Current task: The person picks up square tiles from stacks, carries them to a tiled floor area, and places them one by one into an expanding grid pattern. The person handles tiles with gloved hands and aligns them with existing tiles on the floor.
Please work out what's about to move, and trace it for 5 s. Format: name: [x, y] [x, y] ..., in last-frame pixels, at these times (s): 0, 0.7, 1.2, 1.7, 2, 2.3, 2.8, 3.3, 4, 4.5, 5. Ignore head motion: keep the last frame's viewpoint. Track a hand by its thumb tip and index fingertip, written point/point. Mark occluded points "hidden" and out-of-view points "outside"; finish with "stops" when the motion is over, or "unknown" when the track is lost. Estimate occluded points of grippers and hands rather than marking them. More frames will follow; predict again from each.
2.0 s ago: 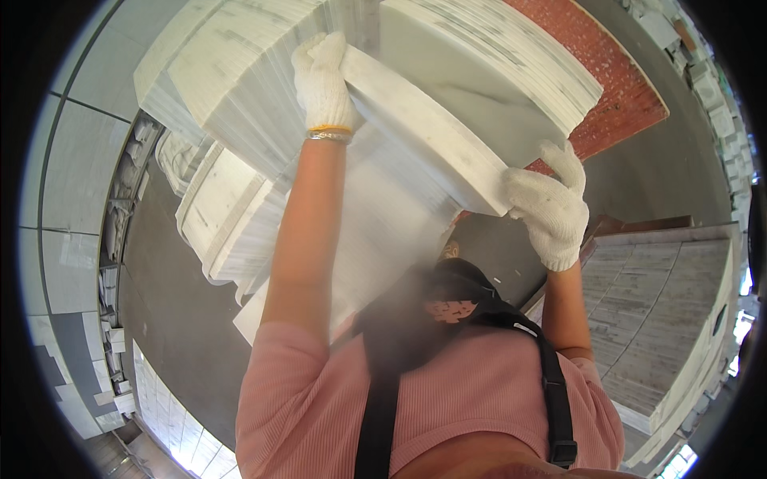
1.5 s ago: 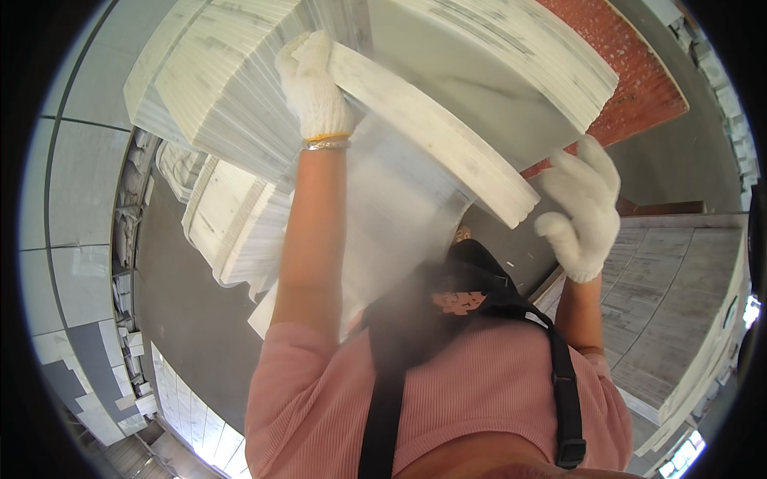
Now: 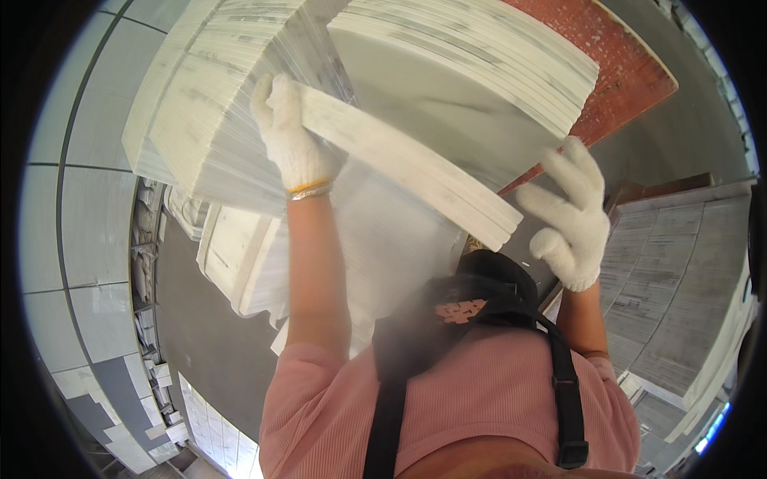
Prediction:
bunch of white marble tiles: [410, 164] [396, 189] [403, 177] [402, 180] [396, 184] [392, 190] [404, 160] [416, 146] [433, 127] [438, 113] [425, 136]
white marble tile with bold grey veins: hidden hidden hidden [459, 110] [459, 110] [460, 112] [422, 101] [448, 91] [632, 261] [635, 327] [596, 293]
left hand: [282, 83]/[275, 81] [273, 101]/[286, 99] [285, 88]/[273, 82] [280, 91]/[271, 84] [279, 95]/[270, 89] [285, 93]/[279, 83] [283, 90]/[273, 85] [296, 84]/[285, 79] [304, 56]/[291, 52] [344, 11]/[320, 7] [478, 246]/[480, 223]
right hand: [533, 231]/[531, 188] [546, 163]/[557, 129] [552, 165]/[557, 134] [553, 191]/[558, 161] [559, 152]/[567, 119] [561, 150]/[565, 124] [509, 140]/[517, 115] [436, 92]/[445, 76] [685, 321]/[691, 267] [670, 371]/[683, 331] [648, 386]/[670, 315]

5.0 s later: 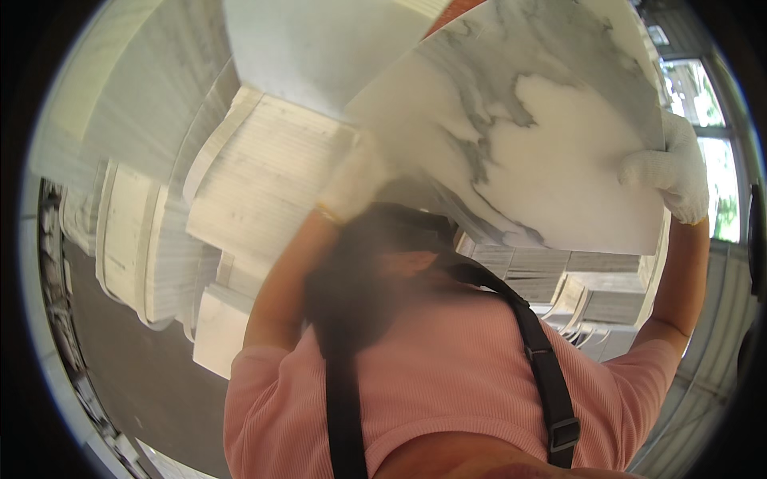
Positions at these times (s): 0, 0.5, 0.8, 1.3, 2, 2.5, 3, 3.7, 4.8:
white marble tile with bold grey veins: [521, 132] [354, 120] [312, 209] [294, 343] [342, 422] [395, 447] [430, 466] outside outside
left hand: [379, 148]/[376, 129] [234, 191]/[231, 169] [213, 328]/[206, 293] [294, 442]/[278, 432] [391, 464]/[376, 452] [449, 466]/[436, 464] [475, 466]/[465, 464] [480, 471]/[472, 468] outside
right hand: [624, 176]/[604, 124] [454, 64]/[421, 47] [352, 96]/[328, 113] [262, 332]/[250, 314] [299, 445]/[307, 435] [361, 478]/[359, 467] outside outside outside

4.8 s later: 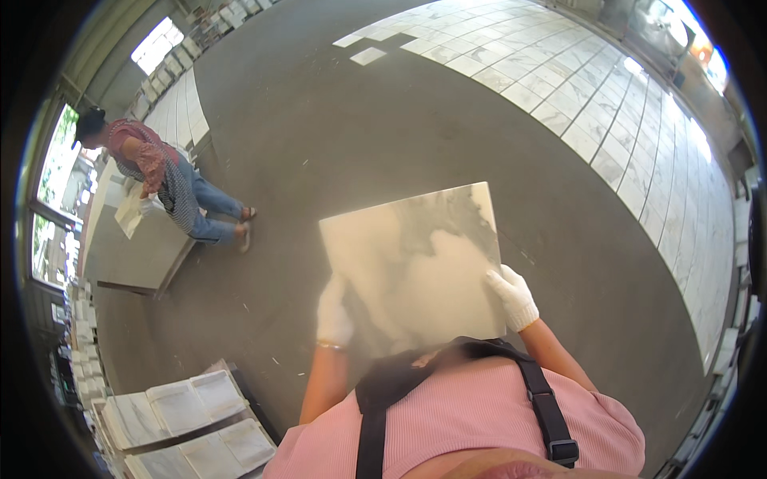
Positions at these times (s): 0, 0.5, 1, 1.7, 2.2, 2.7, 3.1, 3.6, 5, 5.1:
white marble tile with bold grey veins: [416, 269] [391, 153] [369, 81] [355, 41] [353, 23] [356, 15] [368, 10] [379, 19] [402, 51] [402, 51]
left hand: [335, 277]/[346, 270] [326, 151]/[335, 153] [326, 79]/[332, 83] [324, 41]/[327, 45] [328, 19]/[331, 23] [336, 9]/[340, 12] [357, 0]/[360, 4] [368, 14]/[367, 18] [393, 41]/[390, 45] [393, 42]/[390, 46]
right hand: [490, 276]/[482, 278] [441, 138]/[440, 144] [406, 66]/[405, 73] [376, 23]/[375, 27] [371, 16]/[370, 19] [370, 9]/[371, 12] [381, 7]/[381, 10] [390, 19]/[391, 22] [411, 53]/[412, 58] [411, 53]/[412, 58]

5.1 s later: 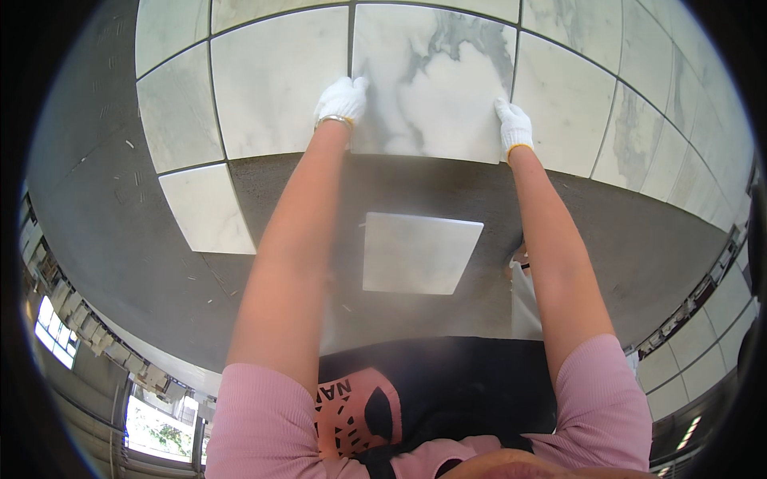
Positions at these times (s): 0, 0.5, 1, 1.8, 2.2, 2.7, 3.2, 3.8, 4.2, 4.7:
white marble tile with bold grey veins: [431, 81] [429, 84] [432, 89] [428, 96] [430, 85] [420, 122] stops
plain white marble tile: [418, 254] [418, 254] [418, 254] [418, 254] [418, 254] [418, 254] [418, 254] [420, 242] [420, 217] [417, 205]
left hand: [364, 79]/[351, 90] [326, 98]/[330, 106] [359, 134]/[347, 125] [346, 139]/[346, 127] [349, 149]/[346, 131] [354, 149]/[345, 131] [352, 252]/[347, 248] [383, 252]/[361, 245] [380, 226]/[354, 218] [374, 212]/[348, 202]
right hand: [497, 98]/[497, 104] [498, 100]/[501, 109] [496, 103]/[505, 109] [496, 153]/[499, 137] [492, 156]/[496, 141] [490, 154]/[496, 140] [486, 231]/[500, 217] [468, 238]/[478, 227] [473, 208]/[489, 197] [471, 194]/[485, 183]

